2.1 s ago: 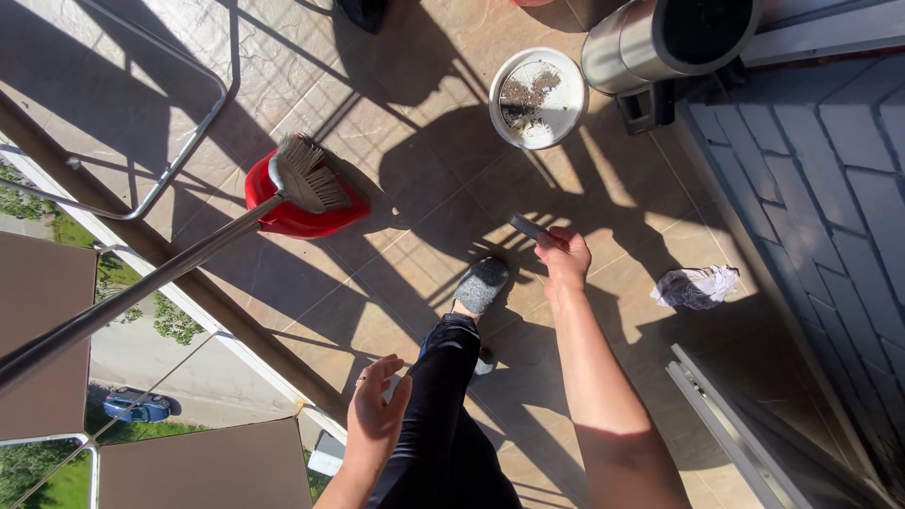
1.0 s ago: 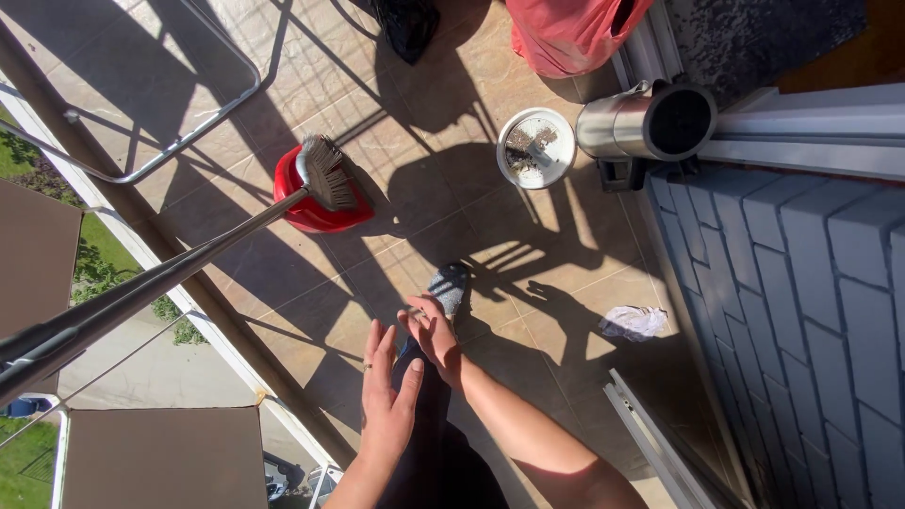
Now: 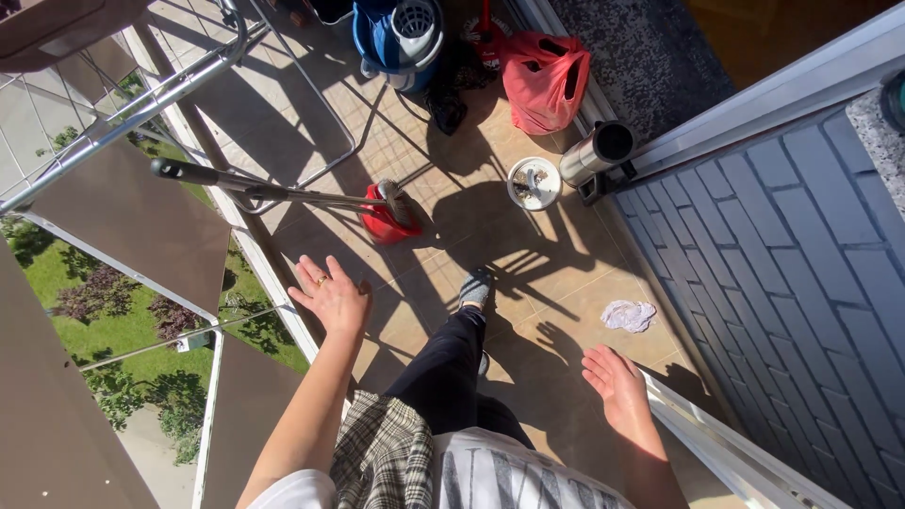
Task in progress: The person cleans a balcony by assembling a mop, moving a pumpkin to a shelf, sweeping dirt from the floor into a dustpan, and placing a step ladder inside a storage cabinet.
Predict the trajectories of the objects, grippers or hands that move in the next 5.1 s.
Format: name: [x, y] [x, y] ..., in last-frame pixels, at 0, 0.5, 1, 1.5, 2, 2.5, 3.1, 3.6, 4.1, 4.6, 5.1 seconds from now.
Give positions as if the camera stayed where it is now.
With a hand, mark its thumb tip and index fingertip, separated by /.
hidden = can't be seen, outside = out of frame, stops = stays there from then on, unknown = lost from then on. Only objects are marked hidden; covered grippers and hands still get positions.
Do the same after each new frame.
left hand: [365, 287]/[328, 260] [424, 254]/[386, 208] [639, 228]/[649, 161] [746, 335]/[789, 289] [754, 426]/[796, 391] outside outside outside outside outside outside
right hand: [608, 351]/[599, 348] [690, 484]/[689, 473] outside outside outside outside outside outside outside outside outside

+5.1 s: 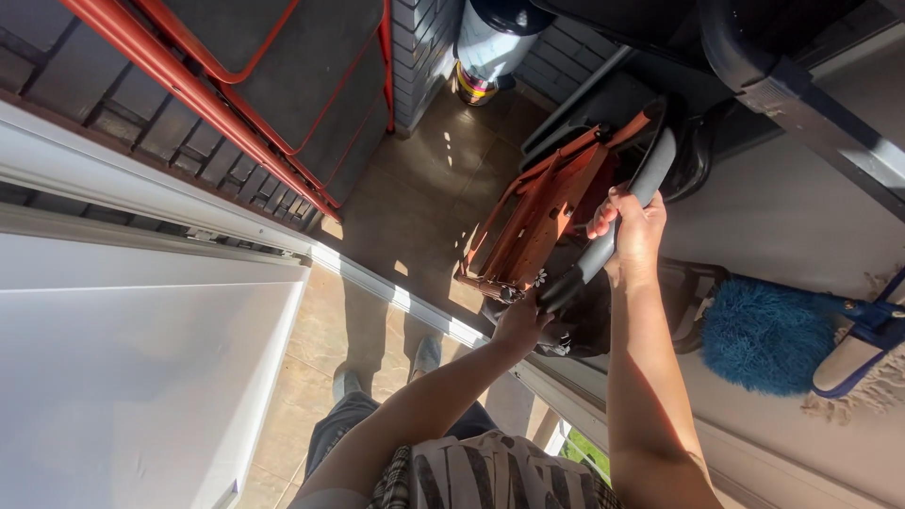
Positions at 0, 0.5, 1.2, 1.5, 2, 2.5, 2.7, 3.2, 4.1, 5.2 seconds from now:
small folding step ladder with black curved handle: [544, 215] [503, 171] [378, 129] [360, 84] [370, 75] [369, 81] [369, 79] [366, 108] [392, 125] [392, 125]
left hand: [551, 316]/[535, 295] [498, 273]/[486, 252] [357, 195]/[345, 178] [322, 180]/[317, 167] [318, 168]/[299, 157] [323, 166]/[316, 160] [323, 167]/[313, 159] [314, 156]/[302, 161] [347, 421]/[358, 397] outside
right hand: [614, 194]/[619, 194] [544, 123]/[546, 127] [357, 19]/[370, 17] outside [286, 48]/[320, 52] [253, 96]/[292, 94] [256, 103]/[296, 97] [347, 198]/[376, 182] [413, 389]/[420, 378] outside

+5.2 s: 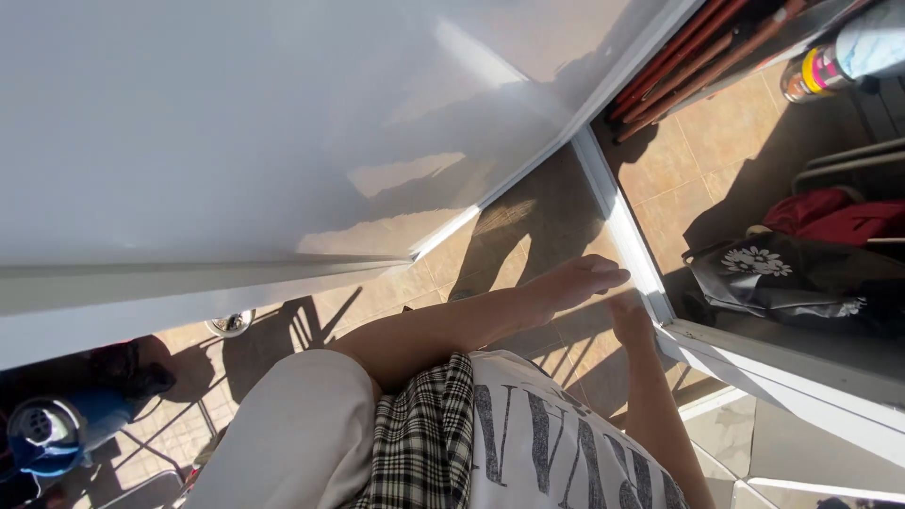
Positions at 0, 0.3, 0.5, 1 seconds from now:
left hand: [624, 277]/[619, 278] [473, 288]/[485, 290] [418, 339]/[427, 351] [273, 395]/[296, 398]
right hand: [608, 300]/[613, 301] [551, 293]/[560, 284] [530, 300]/[537, 292] [454, 346]/[461, 332]

